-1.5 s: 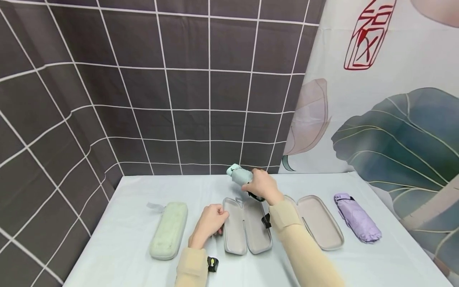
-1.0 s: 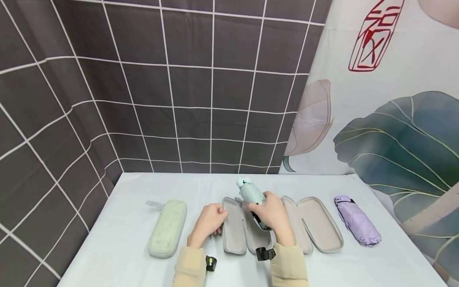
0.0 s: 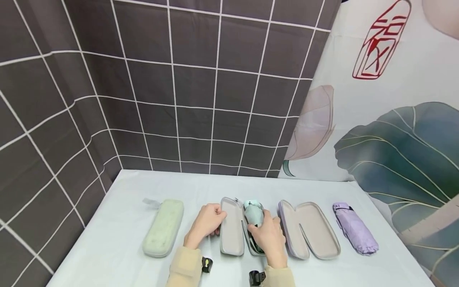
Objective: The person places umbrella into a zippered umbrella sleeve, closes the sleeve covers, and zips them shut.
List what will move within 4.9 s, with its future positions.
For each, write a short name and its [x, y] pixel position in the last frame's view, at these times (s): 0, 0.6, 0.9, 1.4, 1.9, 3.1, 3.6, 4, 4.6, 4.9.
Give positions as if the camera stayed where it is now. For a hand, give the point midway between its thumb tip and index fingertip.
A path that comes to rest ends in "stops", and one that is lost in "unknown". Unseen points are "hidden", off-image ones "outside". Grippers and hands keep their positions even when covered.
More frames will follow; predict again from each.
pale green zippered umbrella case: [244, 226] [244, 227] [245, 227] [245, 227] [245, 226] [245, 225] [248, 224] [252, 226] stops
left hand: [223, 217] [224, 217] [225, 218] [225, 218] [226, 217] [233, 207] [246, 207] [258, 212] [267, 216] [267, 215]
right hand: [261, 219] [260, 222] [259, 222] [259, 228] [257, 224] [270, 219] stops

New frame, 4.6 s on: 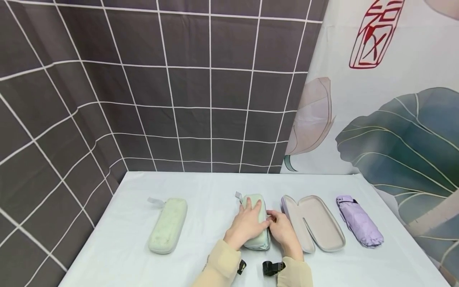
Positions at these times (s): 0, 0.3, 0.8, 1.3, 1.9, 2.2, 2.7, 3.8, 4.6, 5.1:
pale green zippered umbrella case: [255, 222] [256, 222] [256, 223] [257, 223] [256, 222] [256, 223] [257, 222] [252, 222] [246, 219] [246, 217]
left hand: [268, 211] [267, 211] [267, 215] [266, 217] [244, 212] [244, 215] [242, 214] [240, 224] [228, 223] [224, 221]
right hand: [271, 217] [272, 217] [271, 215] [269, 210] [258, 214] [263, 216] [266, 229] [260, 229] [251, 225] [240, 225]

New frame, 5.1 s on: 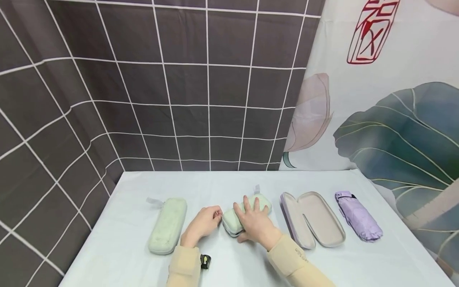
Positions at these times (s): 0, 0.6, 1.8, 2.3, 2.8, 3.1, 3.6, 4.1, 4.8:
right hand: [240, 223] [233, 220] [229, 216] [236, 214] [232, 212] [230, 209] [241, 210] stops

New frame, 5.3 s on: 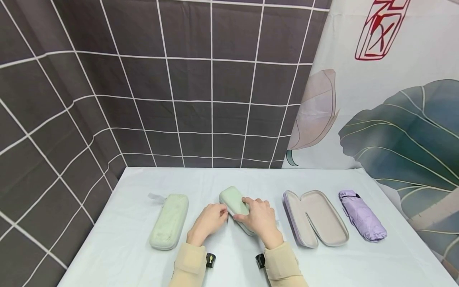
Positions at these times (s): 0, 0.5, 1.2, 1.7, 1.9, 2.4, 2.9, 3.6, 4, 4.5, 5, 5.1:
left hand: [228, 217] [228, 217] [230, 219] [227, 221] [226, 222] [223, 220] [220, 219] [215, 217] [210, 218] stops

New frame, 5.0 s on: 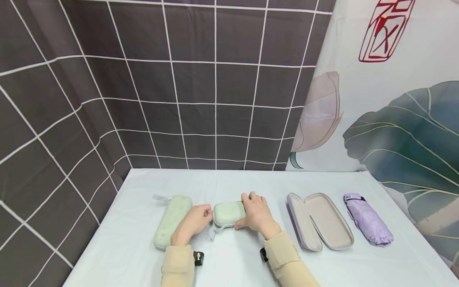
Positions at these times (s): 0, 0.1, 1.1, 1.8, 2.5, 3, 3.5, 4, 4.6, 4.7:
left hand: [212, 218] [212, 218] [213, 220] [217, 216] [221, 208] [224, 205] stops

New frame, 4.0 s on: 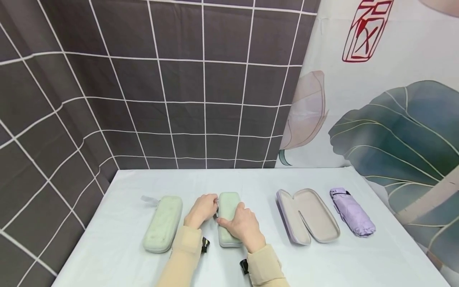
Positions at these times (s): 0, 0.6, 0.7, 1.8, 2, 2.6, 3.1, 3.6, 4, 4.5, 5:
purple folded umbrella: [352, 212] [352, 212] [352, 212] [352, 212] [352, 212] [355, 212] [352, 211] [353, 208] [344, 205] [321, 211] [315, 210]
left hand: [218, 206] [219, 205] [219, 203] [267, 198] [278, 206] [291, 213] stops
right hand: [231, 218] [236, 216] [239, 213] [328, 192] [342, 194] [354, 201] [351, 206] [354, 200] [344, 199] [323, 207] [314, 208]

